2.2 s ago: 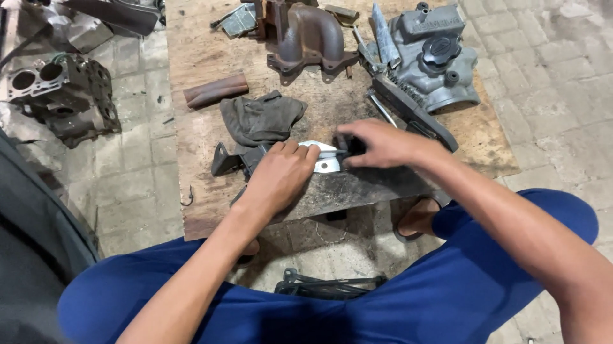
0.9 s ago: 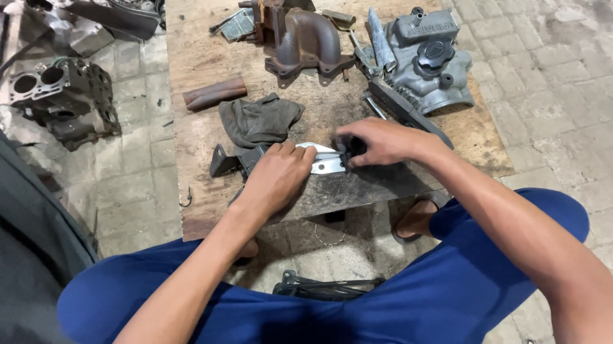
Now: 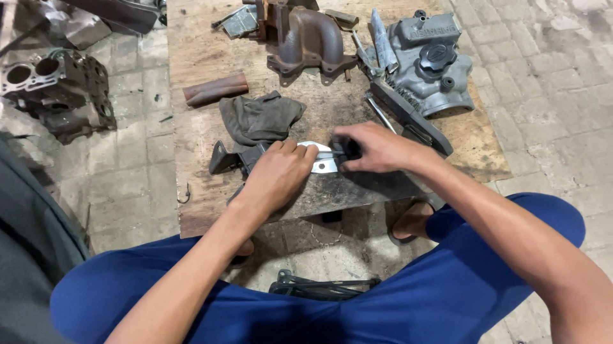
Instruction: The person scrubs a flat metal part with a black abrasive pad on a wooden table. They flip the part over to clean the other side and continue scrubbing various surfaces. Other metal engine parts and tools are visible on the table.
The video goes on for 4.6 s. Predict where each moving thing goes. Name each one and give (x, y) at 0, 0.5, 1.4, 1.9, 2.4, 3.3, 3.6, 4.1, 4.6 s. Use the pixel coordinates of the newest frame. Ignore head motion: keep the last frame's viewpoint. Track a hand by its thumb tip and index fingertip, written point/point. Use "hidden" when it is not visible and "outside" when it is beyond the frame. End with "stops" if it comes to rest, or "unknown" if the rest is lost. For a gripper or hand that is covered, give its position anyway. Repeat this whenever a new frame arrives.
right hand: (344, 168)/(333, 143) (346, 168)/(332, 144) (347, 169)/(333, 140) (346, 172)/(331, 143) (348, 166)/(343, 148) (352, 166)/(351, 151) (344, 172)/(347, 154) stops

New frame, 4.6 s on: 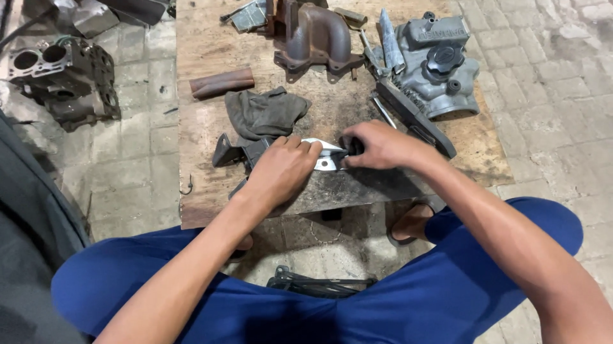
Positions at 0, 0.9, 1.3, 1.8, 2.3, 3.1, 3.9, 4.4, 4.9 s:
black abrasive pad: (347, 150) (361, 143) (367, 150) (360, 156) (355, 154) (357, 155) (357, 152) (349, 156) (351, 159)
right hand: (347, 164)/(349, 151) (367, 146)/(357, 123) (370, 152)/(363, 146) (361, 164)/(360, 153) (354, 163)/(357, 149) (355, 167)/(360, 159) (350, 165)/(359, 158) (341, 168)/(352, 158) (351, 165)/(359, 123)

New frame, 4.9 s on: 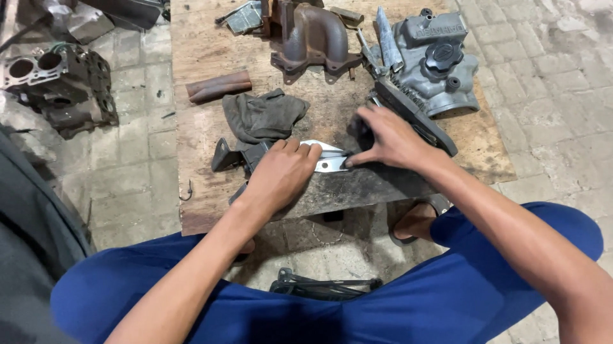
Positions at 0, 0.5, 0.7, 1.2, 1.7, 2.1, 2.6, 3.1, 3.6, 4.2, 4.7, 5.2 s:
black abrasive pad: (350, 160) (345, 161) (350, 160) (346, 162) (350, 161) (349, 159) (347, 158) (359, 149) (360, 155) (350, 157) stops
right hand: (350, 166)/(358, 122) (343, 168)/(348, 118) (351, 164)/(356, 115) (343, 174)/(347, 127) (350, 169)/(357, 125) (350, 165)/(365, 135) (342, 170)/(357, 146) (357, 152)/(364, 144) (362, 162)/(361, 152) (348, 169)/(355, 160) (346, 164)/(349, 140) (351, 167)/(349, 145)

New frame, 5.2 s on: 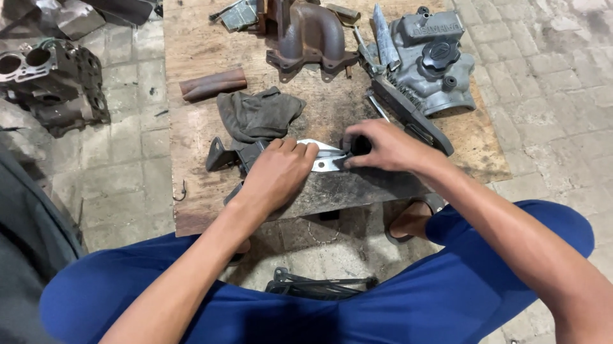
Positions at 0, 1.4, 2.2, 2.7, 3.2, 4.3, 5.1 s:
black abrasive pad: (346, 155) (347, 152) (346, 153) (339, 155) (335, 155) (337, 162) (329, 164)
right hand: (348, 165)/(346, 143) (353, 165)/(344, 137) (351, 166)/(338, 132) (341, 169)/(331, 129) (335, 169)/(331, 124) (336, 177)/(339, 130) (330, 174)/(333, 121)

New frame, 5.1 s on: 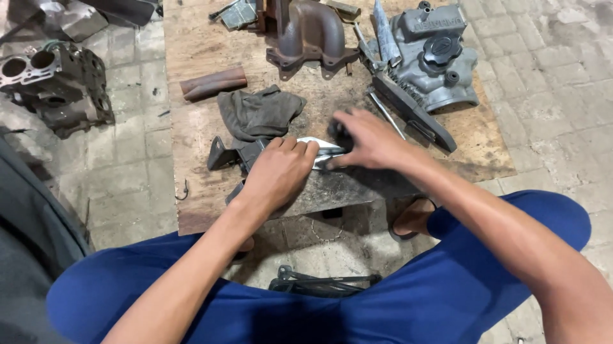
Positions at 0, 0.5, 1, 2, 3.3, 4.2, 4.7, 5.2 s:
black abrasive pad: (329, 161) (338, 155) (325, 161) (339, 157) (336, 155) (331, 153) (341, 154) (327, 157)
right hand: (330, 171)/(332, 118) (344, 164)/(347, 111) (323, 170)/(327, 117) (342, 165)/(349, 143) (342, 163)/(342, 139) (329, 160)/(335, 145) (347, 156)/(344, 139) (331, 163)/(328, 130)

